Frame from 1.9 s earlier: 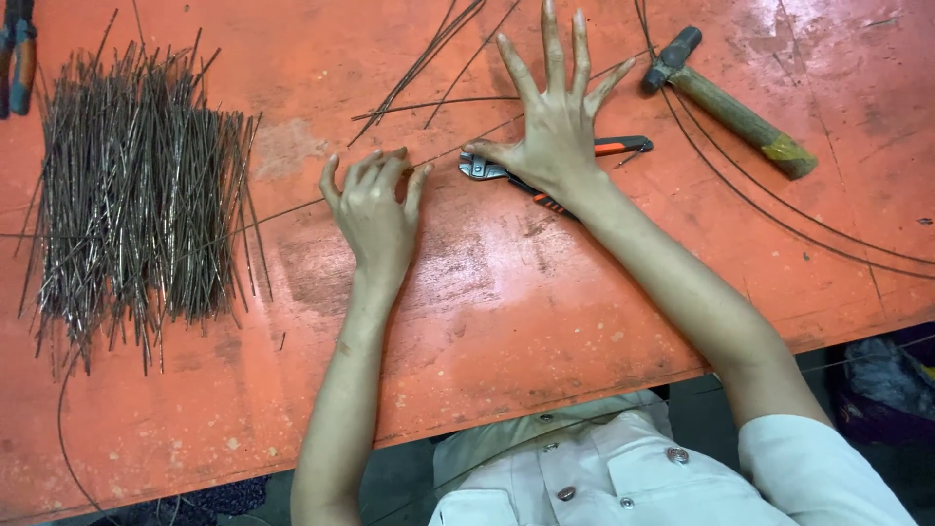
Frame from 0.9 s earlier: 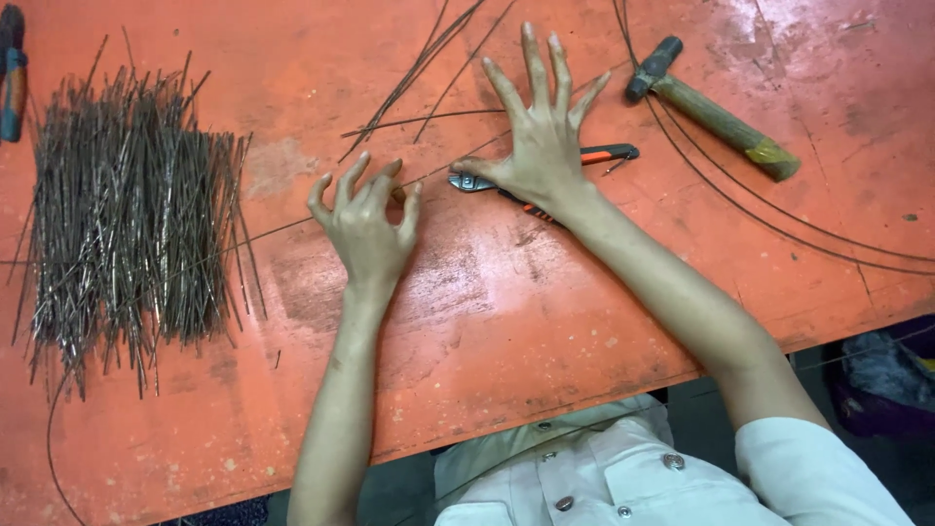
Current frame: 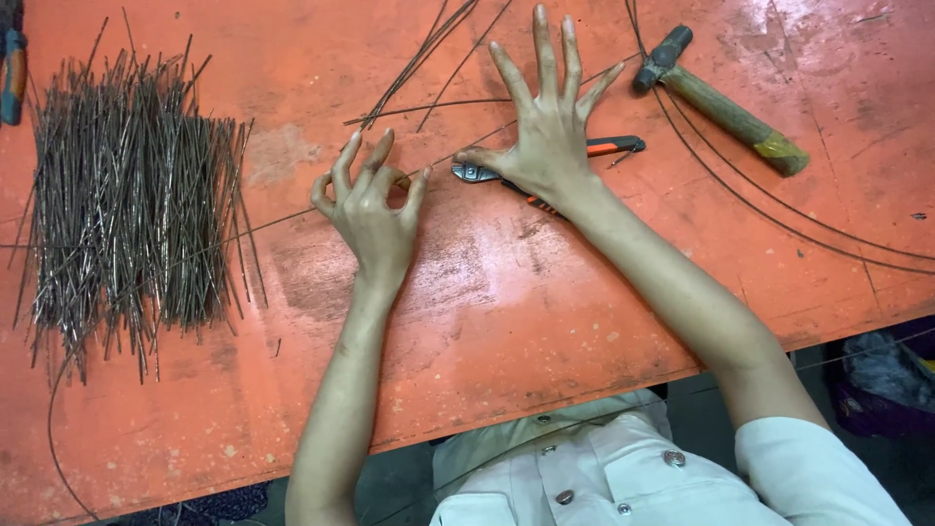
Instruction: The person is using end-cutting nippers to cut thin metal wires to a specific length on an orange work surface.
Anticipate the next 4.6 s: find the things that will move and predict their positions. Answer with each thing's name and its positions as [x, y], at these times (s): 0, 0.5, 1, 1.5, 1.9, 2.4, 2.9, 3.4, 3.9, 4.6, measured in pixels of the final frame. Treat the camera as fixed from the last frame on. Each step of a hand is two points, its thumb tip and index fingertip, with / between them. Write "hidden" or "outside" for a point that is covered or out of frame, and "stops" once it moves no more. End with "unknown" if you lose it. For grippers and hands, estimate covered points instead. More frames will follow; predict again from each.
left hand: [428, 166]/[408, 187] [427, 166]/[408, 176] [424, 164]/[409, 190] [426, 164]/[408, 192] [425, 163]/[408, 190] [426, 164]/[407, 192] [425, 166]/[406, 196] [423, 170]/[410, 164] [428, 175]/[414, 165] [437, 182]/[429, 182]
right hand: [447, 161]/[490, 41] [450, 157]/[490, 42] [451, 154]/[487, 45] [452, 155]/[488, 49] [451, 155]/[487, 50] [452, 157]/[488, 50] [452, 157]/[487, 52] [453, 157]/[483, 59] [454, 161]/[481, 65] [463, 165]/[481, 69]

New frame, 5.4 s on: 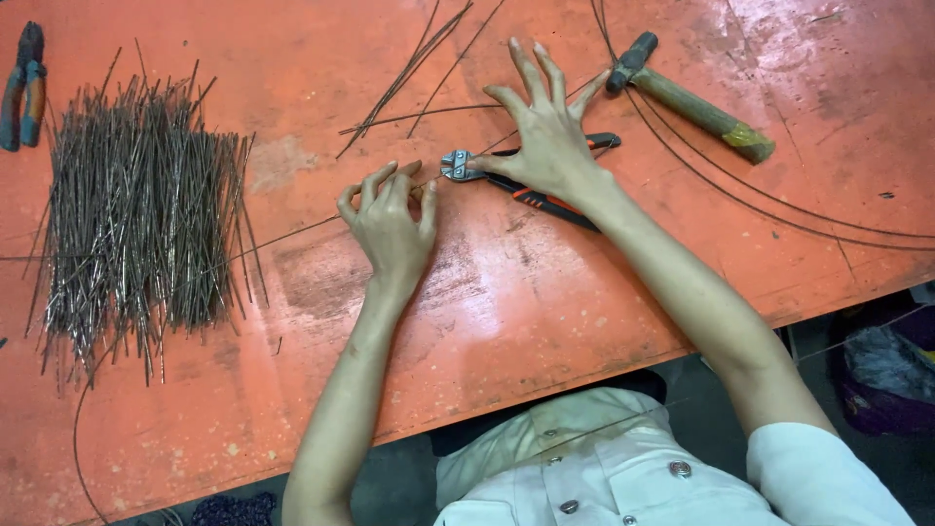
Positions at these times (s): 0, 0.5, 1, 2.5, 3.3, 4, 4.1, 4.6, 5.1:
right hand: [460, 167]/[483, 92] [455, 160]/[476, 101] [453, 159]/[474, 103] [452, 162]/[485, 56] [452, 160]/[486, 59] [454, 158]/[486, 74] stops

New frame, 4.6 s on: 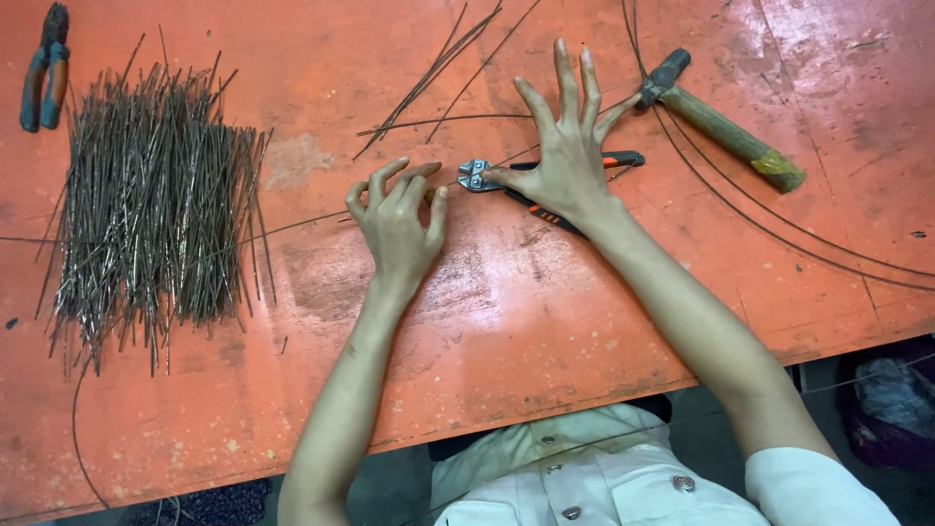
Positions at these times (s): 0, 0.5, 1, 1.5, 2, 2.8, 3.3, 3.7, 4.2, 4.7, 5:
long thin metal wire: [329, 216] [328, 217] [328, 215] [329, 216] [327, 216] [328, 217] [326, 216] [325, 219] [315, 208] [313, 208] [300, 188]
left hand: [442, 186]/[439, 172] [444, 186]/[438, 184] [444, 187]/[437, 185] [450, 181]/[432, 194] [449, 182]/[432, 198] [450, 183]/[432, 205] [451, 182]/[430, 207] [450, 182]/[428, 209] [429, 171]/[403, 195] [431, 168]/[401, 195] [419, 144]/[392, 167]
right hand: [472, 172]/[511, 80] [474, 172]/[511, 87] [473, 175]/[511, 83] [474, 172]/[520, 70] [472, 171]/[522, 70] [474, 172]/[521, 71] [471, 175]/[522, 67] [470, 174]/[521, 66] [516, 232]/[544, 140] [569, 239]/[580, 157] [557, 202]/[583, 150]

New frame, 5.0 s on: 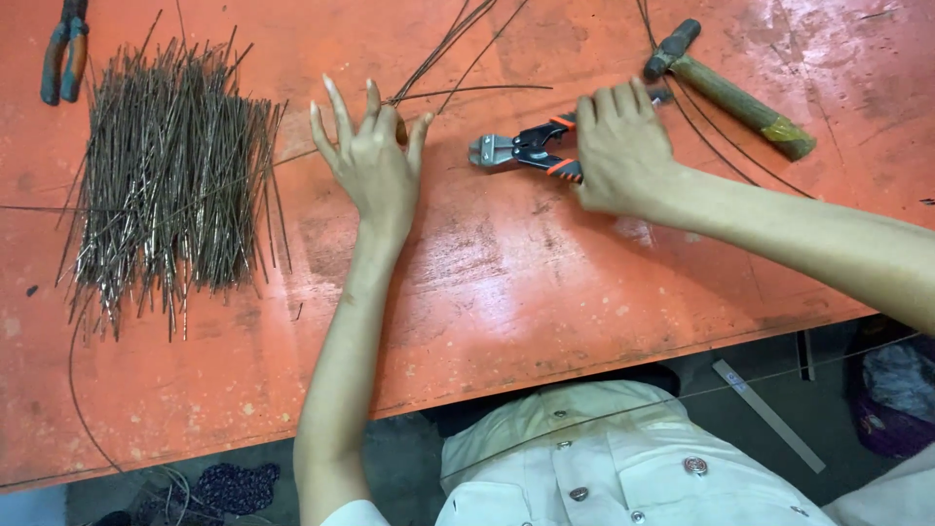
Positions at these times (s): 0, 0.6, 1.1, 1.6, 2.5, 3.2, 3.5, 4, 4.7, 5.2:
orange and black wire cutters: [552, 148] [532, 156] [531, 158] [530, 161] [541, 142] [555, 137] stops
long thin metal wire: [316, 152] [335, 145] [335, 150] [334, 158] [308, 152] [344, 152] [345, 138] [328, 148] [334, 171] [338, 192]
left hand: [433, 109]/[405, 134] [460, 86]/[422, 91] [462, 91]/[424, 88] [464, 98]/[429, 104] [424, 108]/[396, 123] [536, 159]/[523, 90] [546, 162]/[523, 87] [441, 134]/[418, 135] [463, 138]/[441, 147] [477, 156]/[448, 165]
right hand: [566, 171]/[593, 119] [542, 198]/[541, 200] [552, 202]/[547, 198] [547, 204]/[559, 197] [545, 181]/[573, 138] [557, 160]/[544, 152] [562, 160]/[545, 155] [597, 129]/[568, 123] [499, 131]/[513, 121] [513, 136]/[554, 124]

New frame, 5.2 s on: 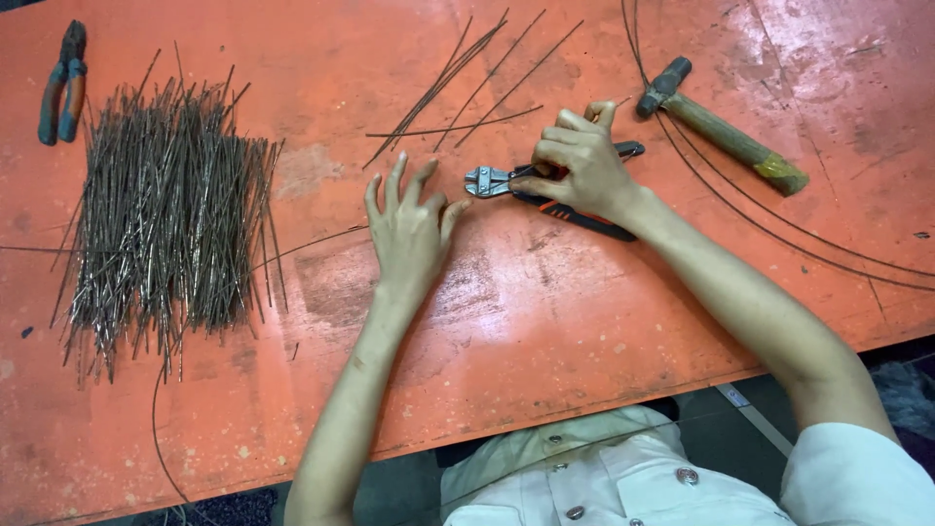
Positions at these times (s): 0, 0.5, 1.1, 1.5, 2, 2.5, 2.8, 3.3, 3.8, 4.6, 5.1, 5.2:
long thin metal wire: [333, 237] [338, 225] [334, 230] [338, 243] [338, 226] [337, 224] [336, 228] [342, 233] [340, 224] [333, 234] [340, 220] [341, 214]
left hand: [471, 198]/[443, 206] [474, 172]/[448, 184] [451, 193]/[437, 197] [464, 197]/[446, 219] [443, 168]/[430, 188] [431, 177]/[415, 168] [432, 174]/[415, 178] [448, 196]/[433, 201] [444, 194]/[429, 199] [440, 191]/[427, 186] [454, 178]/[441, 173] [456, 183]/[442, 179]
right hand: [507, 179]/[547, 166] [504, 166]/[500, 141] [487, 180]/[518, 172] [485, 191]/[530, 181] [469, 156]/[515, 78] [488, 156]/[520, 113] [509, 151]/[530, 102] [549, 147]/[570, 160] [576, 136]/[597, 159] [514, 151]/[539, 154] [494, 185]/[523, 171] [491, 188]/[525, 175]

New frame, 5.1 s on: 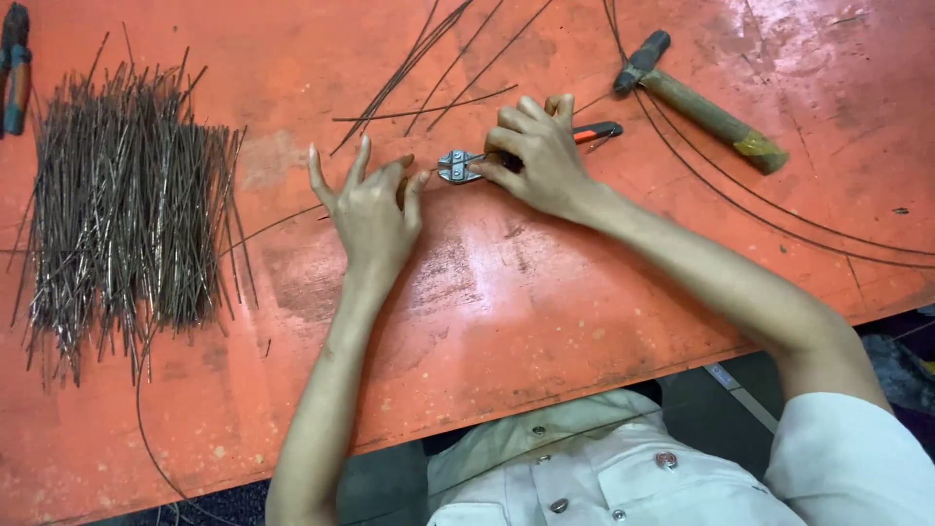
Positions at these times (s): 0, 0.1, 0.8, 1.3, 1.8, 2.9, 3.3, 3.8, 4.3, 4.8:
long thin metal wire: [307, 210] [308, 205] [305, 219] [309, 231] [307, 232] [298, 220] [310, 243] stops
left hand: [427, 164]/[413, 159] [428, 169]/[414, 164] [426, 159]/[413, 168] [436, 176]/[424, 177] [432, 177]/[420, 176] [421, 182]/[404, 195] [440, 200]/[438, 195] [450, 206]/[444, 210] [451, 214]/[447, 218] [473, 238]/[466, 246]
right hand: [468, 170]/[498, 155] [465, 173]/[500, 159] [465, 140]/[496, 103] [457, 160]/[485, 107] [457, 167]/[498, 97] [464, 162]/[489, 129] [473, 184]/[473, 115] [481, 180]/[511, 138] [482, 187]/[505, 145] [492, 206]/[510, 156]

